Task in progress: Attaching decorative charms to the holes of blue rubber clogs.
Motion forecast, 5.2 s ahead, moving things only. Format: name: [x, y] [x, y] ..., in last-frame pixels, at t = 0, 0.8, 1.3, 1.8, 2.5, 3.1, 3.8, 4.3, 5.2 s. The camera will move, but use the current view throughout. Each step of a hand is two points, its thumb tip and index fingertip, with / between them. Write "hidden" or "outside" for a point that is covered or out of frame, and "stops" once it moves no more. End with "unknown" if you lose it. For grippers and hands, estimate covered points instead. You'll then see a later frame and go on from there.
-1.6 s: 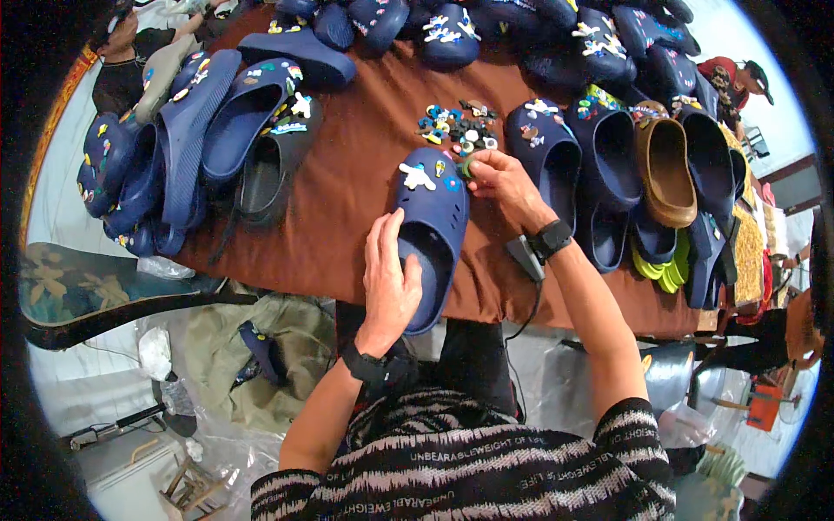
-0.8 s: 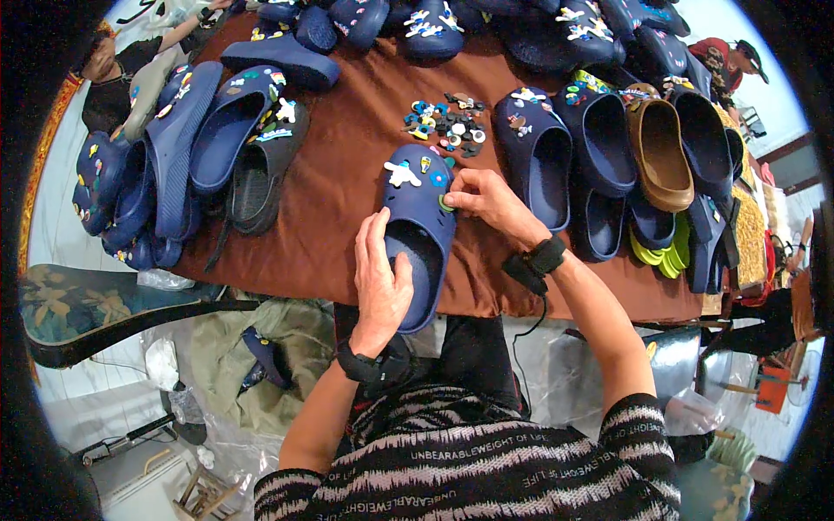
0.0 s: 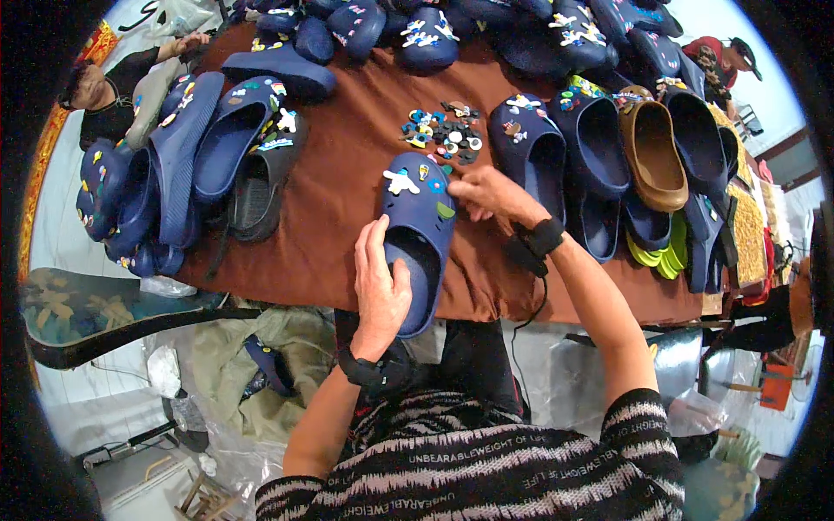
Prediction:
white and orange oblong charm: hidden [463, 151] [460, 207] [443, 227] [431, 227] [441, 225] stops
small tan charm: hidden hidden hidden hidden hidden hidden hidden [457, 155] [384, 202]
right hand: [447, 187]/[462, 205] [468, 143]/[460, 150] [465, 204]/[461, 208] [446, 224]/[448, 228] [432, 236]/[457, 225] [449, 224]/[462, 229] [465, 154]/[474, 142] [459, 156]/[472, 152] [412, 199]/[398, 199]

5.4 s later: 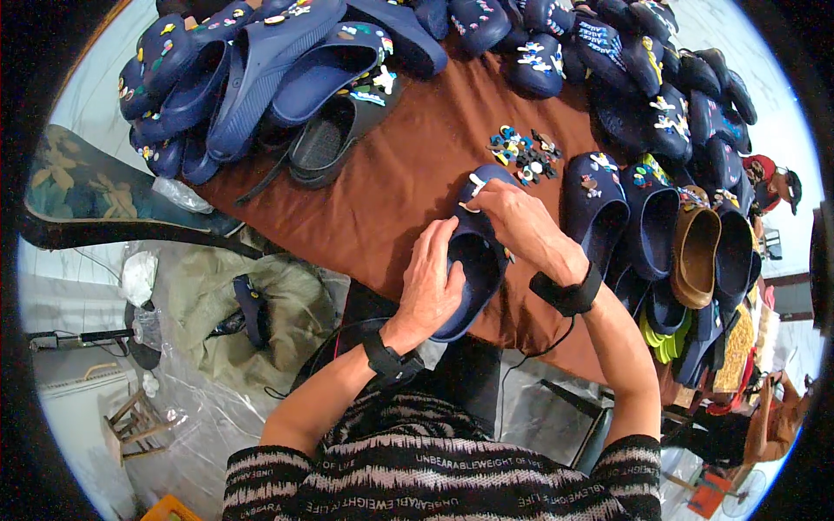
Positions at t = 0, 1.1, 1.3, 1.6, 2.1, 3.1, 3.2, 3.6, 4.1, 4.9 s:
navy clog with white figure charm: [476, 254] [466, 248] [453, 242] [459, 243] [659, 234] [744, 224] [745, 231] [749, 217] [754, 242] [754, 242]
navy clog with red and grey charms: [399, 33] [399, 33] [399, 33] [399, 33] [399, 33] [399, 33] [399, 33] [399, 33] [399, 33] [387, 17]
left hand: [454, 266]/[451, 220] [438, 259]/[440, 218] [427, 260]/[429, 224] [424, 253]/[430, 233] [430, 263]/[439, 251] [438, 271]/[447, 262] [441, 272]/[450, 263] [445, 270]/[454, 262] [447, 264]/[454, 254] [415, 60]/[430, 53]
right hand: [495, 214]/[474, 206] [496, 282]/[508, 258] [458, 299]/[507, 254] [474, 288]/[515, 257] [698, 287]/[704, 269] [755, 262]/[757, 264] [759, 268]/[762, 270] [770, 239]/[771, 229] [515, 260]/[514, 249] [507, 261]/[509, 253]

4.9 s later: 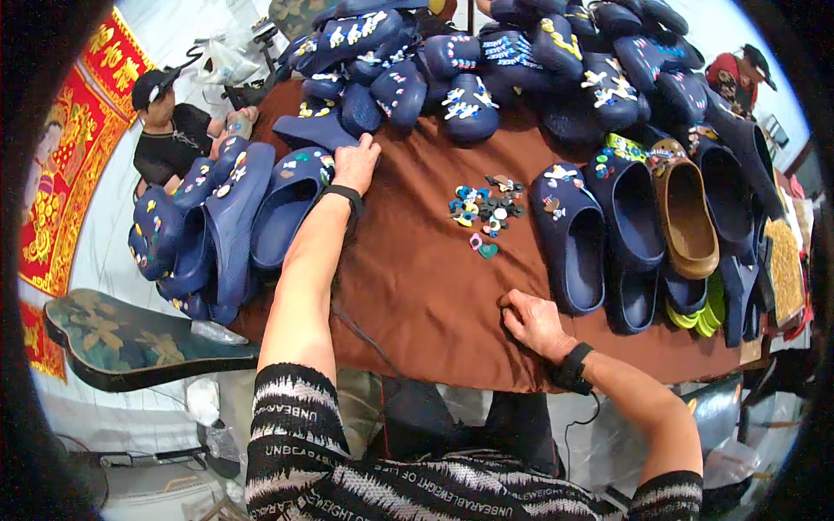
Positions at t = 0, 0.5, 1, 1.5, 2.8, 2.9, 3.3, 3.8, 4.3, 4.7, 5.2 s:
navy clog with red and grey charms: [319, 133] [329, 90] [368, 299] [427, 353] [432, 348] [432, 346] [432, 342] [427, 340] [425, 342] [431, 341] [434, 342]
blue and white lettering charm: hidden hidden [402, 217] [402, 217] [463, 312] [465, 309] [465, 304] [462, 303] [462, 222] [462, 222] hidden
left hand: [362, 159]/[371, 147] [333, 105]/[316, 79] [349, 360]/[339, 348] [402, 422]/[407, 422] [412, 333]/[411, 293] [411, 330]/[413, 291] [410, 333]/[409, 290] [420, 338]/[408, 292] [409, 339]/[414, 301] stops
right hand: [505, 311]/[505, 303] [507, 308]/[508, 299] [507, 308]/[512, 297] [508, 321]/[505, 307] [486, 320]/[477, 297] [486, 319]/[479, 298] [470, 313]/[492, 335] [457, 322]/[484, 330] [482, 286]/[490, 286] [476, 331]/[470, 314] [480, 309]/[487, 301]

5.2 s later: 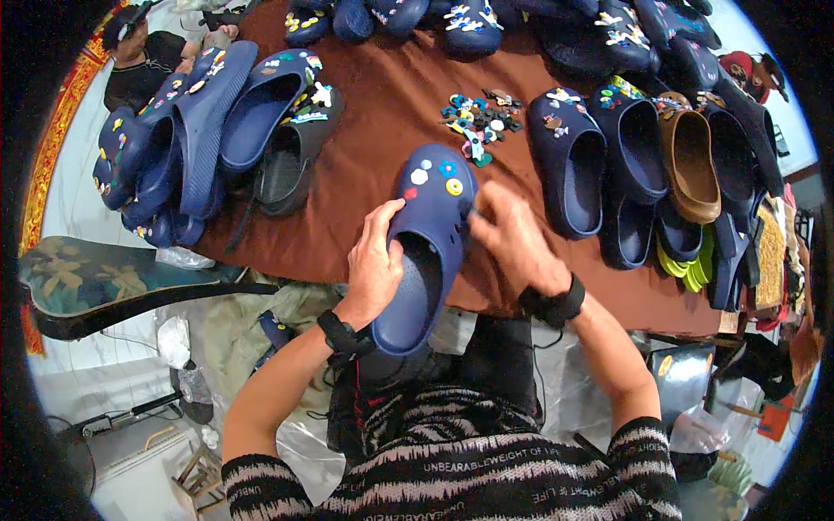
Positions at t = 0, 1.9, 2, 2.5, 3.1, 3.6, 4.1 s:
navy clog with red and grey charms: [424, 247] [421, 249] [420, 248] [442, 257] stops
white hexagonal charm: [418, 176] [418, 176] [418, 176] [418, 176] [428, 181] [436, 186] [470, 181]
left hand: [391, 243]/[396, 201] [386, 238]/[392, 198] [387, 238]/[392, 198] [410, 242]/[415, 202] stops
right hand: [474, 218]/[482, 210] [445, 182]/[443, 173] [449, 188]/[453, 176] [452, 175]/[429, 162] [444, 184]/[436, 174] [445, 189]/[441, 187] [471, 183]/[474, 180]

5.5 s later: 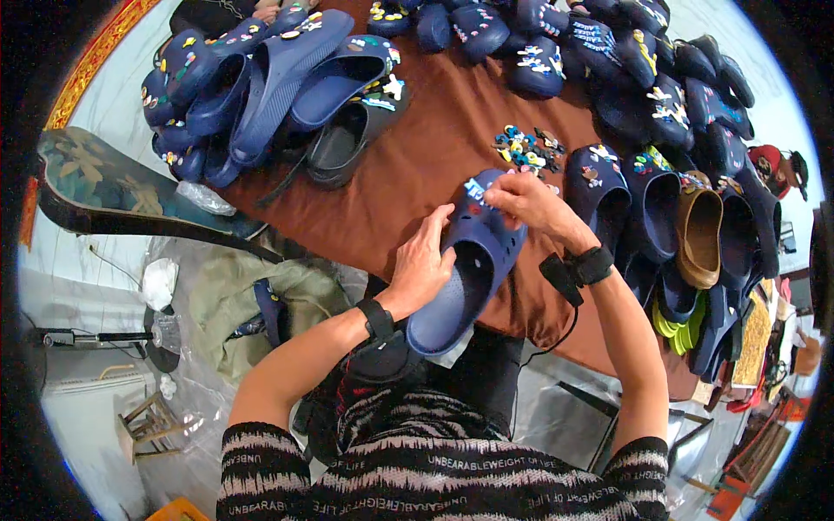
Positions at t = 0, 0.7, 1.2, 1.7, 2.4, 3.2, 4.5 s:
blue and white lettering charm: [477, 193] [466, 211] [470, 219] [465, 220] [470, 218] [476, 224] [487, 224]
left hand: [448, 251]/[446, 207] [449, 250]/[445, 198] [447, 256]/[444, 206] [438, 246]/[446, 202] [441, 249]/[448, 206] [436, 247]/[445, 211] [439, 244]/[468, 216]
right hand: [487, 192]/[494, 204] [468, 221]/[492, 222] [459, 227]/[488, 229] [452, 229]/[484, 222] [441, 213]/[477, 229] [450, 224]/[477, 231] [517, 191]/[507, 170]

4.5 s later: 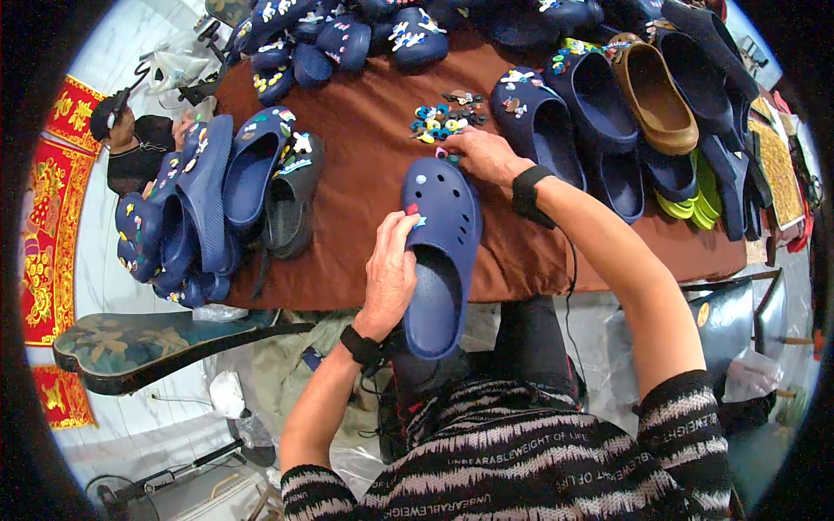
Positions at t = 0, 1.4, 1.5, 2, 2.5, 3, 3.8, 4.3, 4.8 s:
round yellow charm: hidden hidden hidden hidden hidden [456, 128] [448, 177] [441, 181] [439, 186]
green clover charm: [453, 158] [462, 243] stops
right hand: [460, 161]/[442, 148] [458, 241]/[475, 251] [454, 244]/[477, 253] [475, 172]/[479, 170] [451, 130]/[448, 117] [455, 137]/[457, 125] [447, 175]/[451, 175] [436, 183]/[459, 176] [440, 191]/[456, 167]

